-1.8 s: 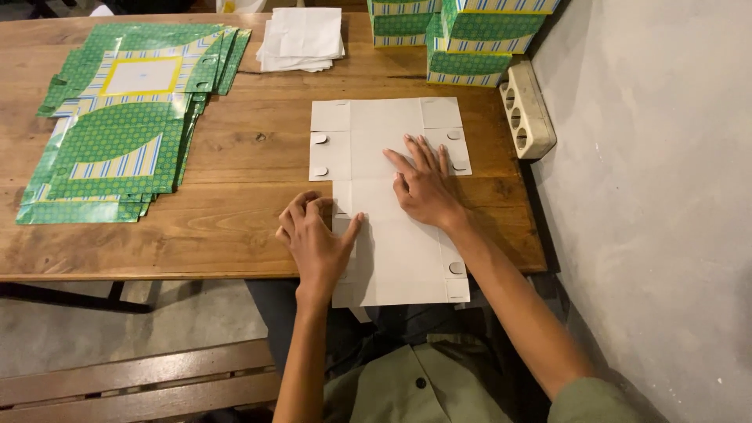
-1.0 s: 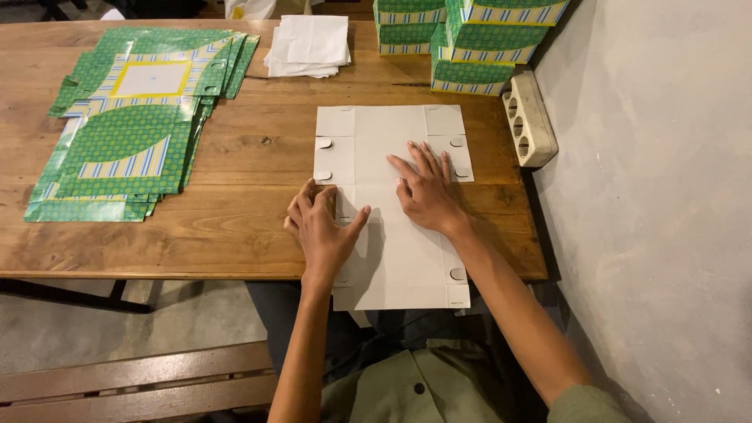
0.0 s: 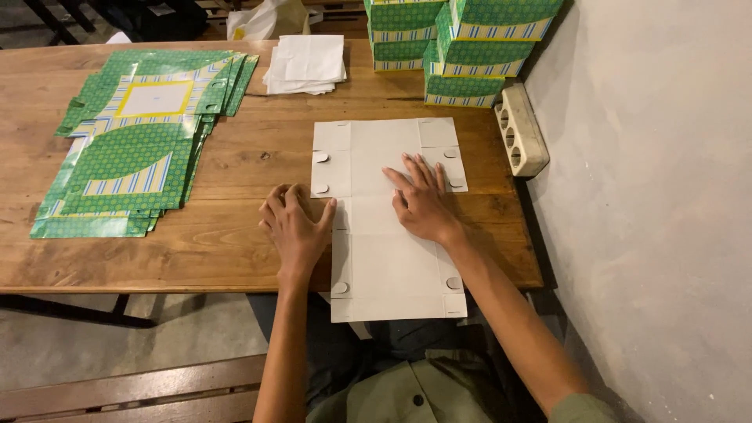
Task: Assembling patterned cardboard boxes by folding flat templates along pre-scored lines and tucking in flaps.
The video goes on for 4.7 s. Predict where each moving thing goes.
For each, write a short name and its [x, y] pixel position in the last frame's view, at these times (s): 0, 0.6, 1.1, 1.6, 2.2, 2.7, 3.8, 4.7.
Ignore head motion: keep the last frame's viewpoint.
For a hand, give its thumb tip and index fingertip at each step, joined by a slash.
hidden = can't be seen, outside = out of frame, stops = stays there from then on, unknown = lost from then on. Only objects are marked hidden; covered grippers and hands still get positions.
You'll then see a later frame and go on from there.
left hand: [338, 204]/[304, 189] [325, 191]/[309, 188] [325, 176]/[306, 166] [344, 187]/[335, 204] [338, 202]/[333, 179] [349, 205]/[312, 171] [355, 237]/[349, 181] [354, 207]/[340, 171]
right hand: [396, 195]/[383, 172] [395, 195]/[383, 172] [395, 195]/[383, 172] [394, 194]/[383, 172] [387, 194]/[381, 173] [364, 214]/[382, 171] stops

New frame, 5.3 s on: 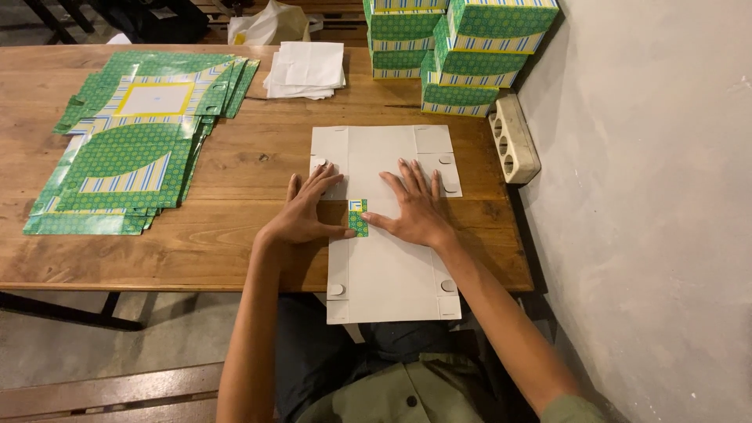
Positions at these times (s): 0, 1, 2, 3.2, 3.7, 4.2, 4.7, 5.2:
green patterned cardboard box template with white inside: [388, 222] [390, 222] [389, 221] [379, 213] [387, 244] [375, 220] stops
left hand: [351, 239]/[341, 178] [351, 214]/[337, 170] [352, 212]/[343, 179] [321, 204]/[315, 194] [315, 172]/[306, 140] [337, 191]/[327, 223] [377, 226]/[368, 184] [395, 213]/[391, 184]
right hand: [362, 218]/[381, 176] [363, 218]/[382, 176] [382, 195]/[381, 178] [440, 192]/[443, 195] [456, 160]/[449, 158] [408, 208]/[429, 220] [427, 195]/[424, 200] [413, 192]/[410, 189]

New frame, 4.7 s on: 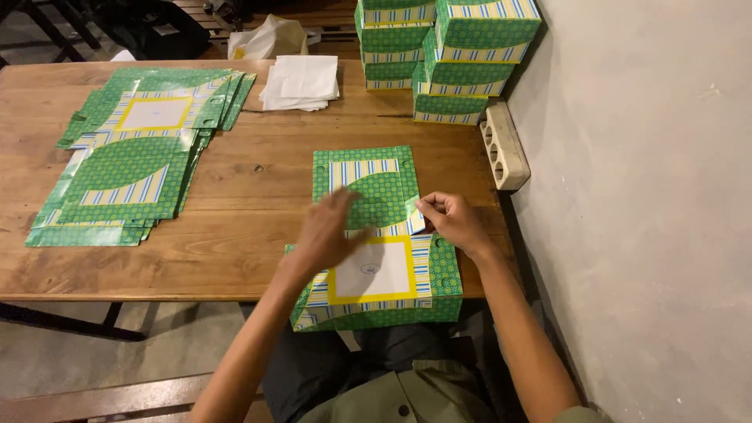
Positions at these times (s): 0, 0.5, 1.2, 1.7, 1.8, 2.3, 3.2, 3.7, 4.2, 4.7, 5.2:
left hand: [368, 234]/[359, 193] [386, 221]/[383, 192] [391, 201]/[383, 172] [389, 199]/[382, 173] [388, 199]/[382, 173] [389, 199]/[382, 173] [388, 199]/[382, 173] [389, 199]/[382, 173] [380, 191]/[375, 172] [329, 238]/[296, 205] [326, 237]/[314, 208]
right hand: [417, 202]/[415, 208] [403, 201]/[401, 198] [396, 197]/[398, 183] [394, 229]/[389, 175] [394, 228]/[388, 175] [393, 201]/[388, 176] [392, 225]/[388, 175] [393, 199]/[389, 176] [393, 202]/[391, 176] [390, 223]/[388, 182] [380, 222]/[359, 191]

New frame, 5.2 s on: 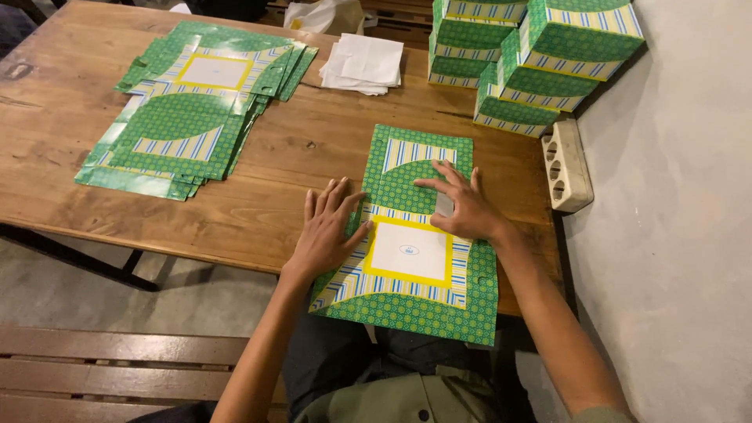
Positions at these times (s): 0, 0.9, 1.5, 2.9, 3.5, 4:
green patterned cardboard box template with white inside: [412, 230] [417, 231] [438, 225] stops
left hand: [374, 225]/[366, 194] [387, 228]/[376, 180] [409, 192]/[416, 188] [406, 206]/[401, 152] [404, 184]/[396, 144] [406, 195]/[398, 146]
right hand: [432, 219]/[414, 184] [437, 219]/[417, 184] [429, 189]/[431, 165] [420, 193]/[433, 162] stops

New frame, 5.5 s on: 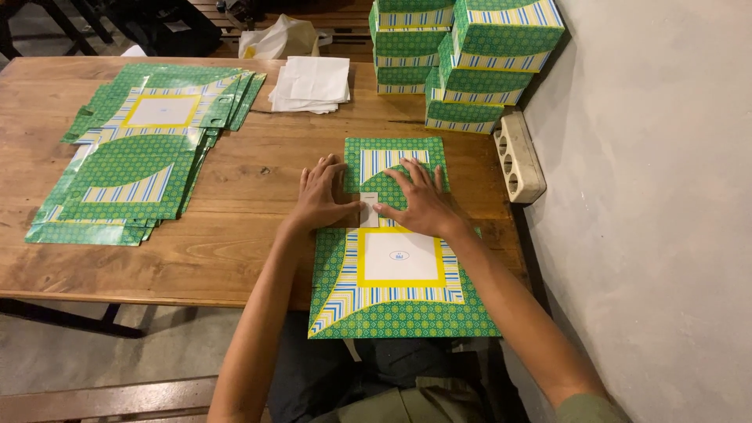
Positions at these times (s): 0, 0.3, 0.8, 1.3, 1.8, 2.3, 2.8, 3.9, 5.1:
green patterned cardboard box template with white inside: [398, 235] [398, 236] [398, 235] [398, 235] [399, 235] [399, 235] [398, 237] [374, 215] [379, 268]
left hand: [364, 208]/[347, 165] [363, 220]/[350, 167] [366, 230]/[351, 166] [363, 216]/[348, 165] [362, 201]/[345, 162] [361, 205]/[345, 164] [370, 235]/[352, 172] [327, 194]/[321, 183] [350, 264]/[379, 254]
right hand: [373, 205]/[384, 172] [374, 204]/[385, 172] [372, 204]/[385, 172] [374, 205]/[385, 173] [373, 205]/[385, 172] [373, 205]/[385, 173] [395, 210]/[396, 181] [434, 180]/[440, 179] [402, 264]/[400, 276]

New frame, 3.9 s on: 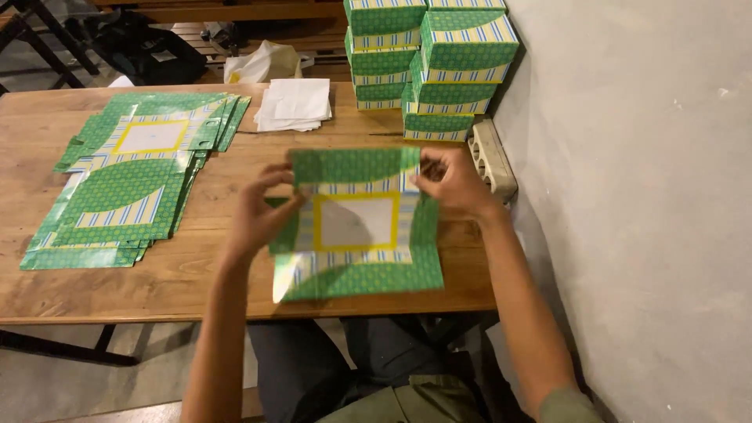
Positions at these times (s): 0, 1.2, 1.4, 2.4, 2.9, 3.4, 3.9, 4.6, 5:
green patterned cardboard box template with white inside: [357, 217] [366, 269] [365, 270] [369, 272] [370, 271] [354, 267] [353, 263] stops
left hand: [312, 200]/[306, 190] [339, 267]/[366, 256] [343, 260]/[368, 254] [420, 276]/[408, 231] [419, 289]/[403, 224] [388, 264]/[377, 208] [362, 181]/[357, 165] [367, 205]/[358, 170] [371, 205]/[358, 172]
right hand: [411, 182]/[416, 181] [387, 263]/[385, 275] [383, 265]/[380, 270] [424, 232]/[432, 223] [421, 214]/[421, 214] [400, 231]/[401, 198] [377, 212]/[372, 199] [386, 195]/[384, 174] [389, 200]/[389, 177]

